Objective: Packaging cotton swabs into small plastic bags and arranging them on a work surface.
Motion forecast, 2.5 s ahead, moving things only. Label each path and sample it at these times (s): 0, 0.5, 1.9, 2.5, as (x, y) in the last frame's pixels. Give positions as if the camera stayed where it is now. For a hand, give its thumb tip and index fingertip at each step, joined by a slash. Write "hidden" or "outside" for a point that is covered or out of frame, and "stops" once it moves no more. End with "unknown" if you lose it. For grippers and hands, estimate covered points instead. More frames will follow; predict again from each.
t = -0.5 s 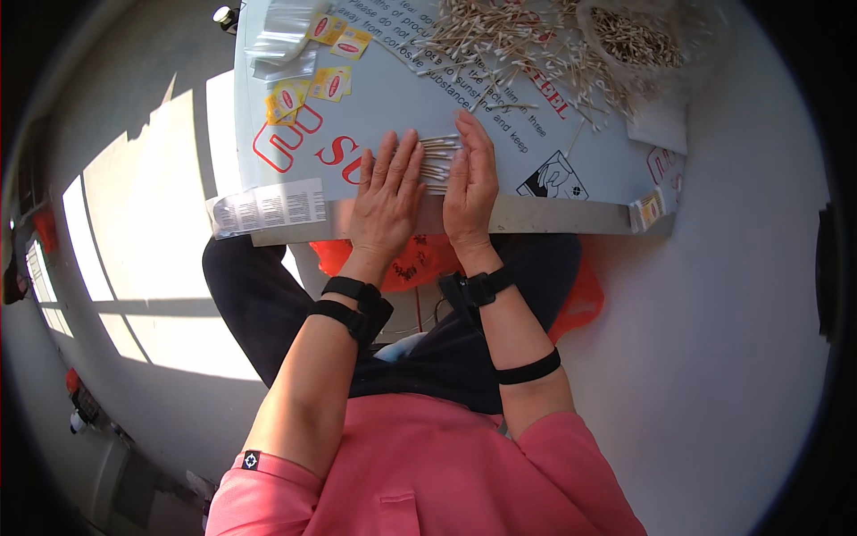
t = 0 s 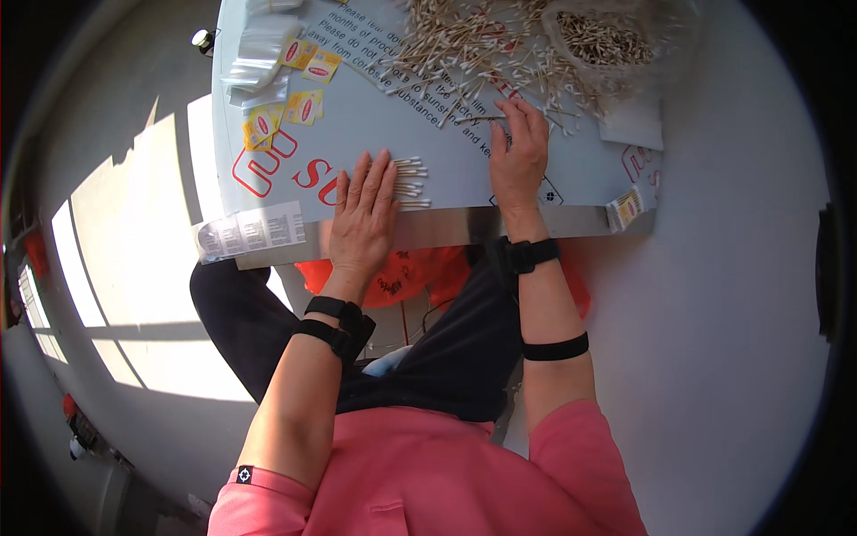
white-tipped wooden cotton swab: (481, 119) (471, 122) (420, 133) (406, 131)
white-tipped wooden cotton swab: (450, 111) (450, 111) (450, 111) (403, 146)
right hand: (495, 124)/(496, 106) (490, 117)/(494, 111) (440, 129)/(443, 124) (421, 146)/(420, 138)

